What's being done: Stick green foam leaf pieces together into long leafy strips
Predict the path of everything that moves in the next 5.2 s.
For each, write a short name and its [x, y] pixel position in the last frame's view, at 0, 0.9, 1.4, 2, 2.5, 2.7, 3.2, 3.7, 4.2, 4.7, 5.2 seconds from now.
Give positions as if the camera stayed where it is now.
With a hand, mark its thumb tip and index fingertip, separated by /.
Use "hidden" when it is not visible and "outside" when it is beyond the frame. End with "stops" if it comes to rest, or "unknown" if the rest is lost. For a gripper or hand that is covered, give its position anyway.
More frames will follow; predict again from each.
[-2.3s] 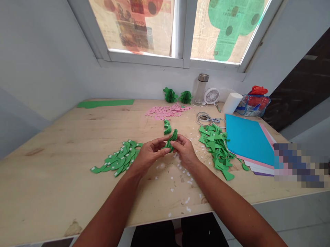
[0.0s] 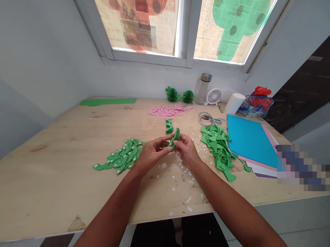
stack of curved green foam leaf pieces: [175, 139] [172, 140] [174, 139] [175, 139] [171, 145] [170, 146] [170, 145] [170, 145] [170, 148] [170, 149] [172, 149]
left hand: [174, 148]/[174, 135] [168, 140]/[172, 139] [171, 146]/[174, 137] [173, 147]/[174, 136] [169, 148]/[172, 139] [169, 147]/[170, 142] [169, 147]/[170, 142] [170, 146]/[170, 144] [169, 147]/[170, 146] [171, 148]/[171, 148] [172, 149]/[173, 148]
right hand: [173, 142]/[173, 138] [173, 143]/[172, 137] [173, 143]/[173, 138] [171, 141]/[171, 138] [169, 145]/[167, 138] [169, 145]/[166, 139] [169, 145]/[169, 142] [168, 146]/[169, 145] [170, 144]/[172, 147] [171, 142]/[172, 144] [172, 140]/[174, 143]

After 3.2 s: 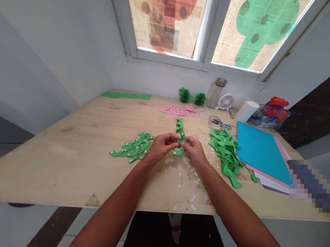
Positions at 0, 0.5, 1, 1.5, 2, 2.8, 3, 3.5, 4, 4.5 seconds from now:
left hand: [181, 145]/[182, 141] [182, 144]/[182, 142] [181, 145]/[181, 145] [182, 146]/[182, 146] [182, 147]/[183, 147] [181, 144]/[182, 143] [180, 142]/[181, 141] [179, 139]/[178, 138] [177, 138]/[177, 136] [179, 140]/[179, 138]

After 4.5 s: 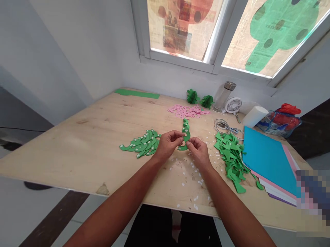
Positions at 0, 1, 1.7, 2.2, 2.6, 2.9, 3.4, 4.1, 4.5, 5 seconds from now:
curved green foam leaf piece with white dots: hidden hidden [159, 135] [189, 142] [187, 143] [186, 143] [187, 142] [186, 140] [187, 140] [189, 141]
left hand: [186, 140]/[185, 138] [144, 144]/[142, 143] [159, 139]/[154, 138] [190, 141]/[185, 142] [188, 141]/[184, 142] [187, 140]/[183, 142] [187, 139]/[183, 141] [186, 139]/[185, 137] [186, 139]/[185, 137] [187, 141]/[187, 135]
right hand: [186, 143]/[186, 145] [190, 141]/[190, 144] [189, 141]/[189, 144] [188, 141]/[188, 143] [187, 143]/[186, 144] [186, 143]/[186, 144] [187, 142]/[187, 144] [186, 142]/[185, 142] [187, 142]/[185, 142] [190, 141]/[191, 150]

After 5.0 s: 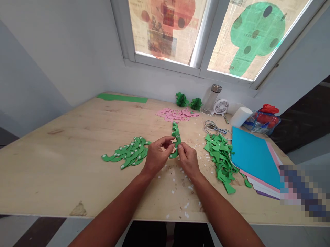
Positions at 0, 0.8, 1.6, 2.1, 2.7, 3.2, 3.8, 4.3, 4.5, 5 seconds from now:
stack of curved green foam leaf pieces: [177, 145] [177, 146] [171, 155] stops
curved green foam leaf piece with white dots: [177, 145] [177, 146] [171, 155] stops
left hand: [175, 146]/[175, 140] [176, 145]/[175, 139] [171, 148]/[172, 143] [170, 147]/[171, 143] [170, 148]/[169, 143] [171, 149]/[173, 140] [170, 148]/[170, 143] stops
right hand: [179, 146]/[180, 155] [178, 144]/[177, 152] [172, 153]/[170, 159] [172, 153]/[172, 158] stops

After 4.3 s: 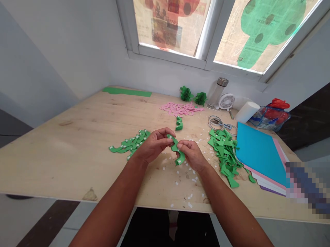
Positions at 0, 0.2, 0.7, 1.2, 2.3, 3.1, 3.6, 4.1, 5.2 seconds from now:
stack of curved green foam leaf pieces: [176, 149] [176, 149] [177, 149] [177, 149] [177, 147] [176, 147] [177, 147] [176, 147] [185, 140]
curved green foam leaf piece with white dots: [176, 149] [176, 149] [177, 149] [177, 149] [177, 147] [176, 147] [177, 147] [176, 147] [185, 140]
left hand: [173, 141]/[174, 137] [173, 141]/[174, 137] [174, 140]/[175, 137] [175, 141]/[176, 136] [178, 142]/[177, 137] [175, 139]/[177, 135] [174, 137]/[176, 135] [173, 136]/[175, 136] [184, 143]/[182, 137]
right hand: [177, 145]/[176, 152] [177, 145]/[176, 152] [177, 145]/[177, 151] [178, 145]/[177, 151] [177, 143]/[178, 150] [178, 143]/[178, 150] [178, 143]/[178, 149] [178, 143]/[177, 148] [186, 137]/[186, 141]

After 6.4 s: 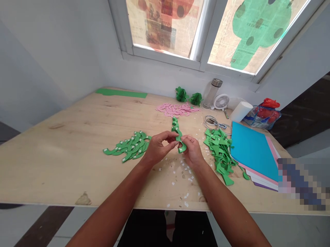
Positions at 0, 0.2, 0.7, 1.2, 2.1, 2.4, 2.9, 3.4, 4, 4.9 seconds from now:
stack of curved green foam leaf pieces: [180, 140] [179, 139] [174, 145] [171, 147] [176, 142] [176, 142] [177, 141] stops
curved green foam leaf piece with white dots: [180, 140] [179, 139] [174, 145] [171, 147] [176, 142] [176, 142] [177, 141] stops
left hand: [179, 143]/[179, 138] [178, 142]/[177, 137] [172, 142]/[175, 133] [171, 145]/[172, 139] [174, 141]/[174, 139] [175, 141]/[174, 142] [177, 143]/[176, 138] stops
right hand: [181, 137]/[181, 142] [181, 137]/[180, 142] [175, 142]/[174, 148] [172, 145]/[173, 151] [178, 139]/[177, 146] [178, 140]/[177, 145] [179, 139]/[178, 144] [181, 138]/[180, 142] stops

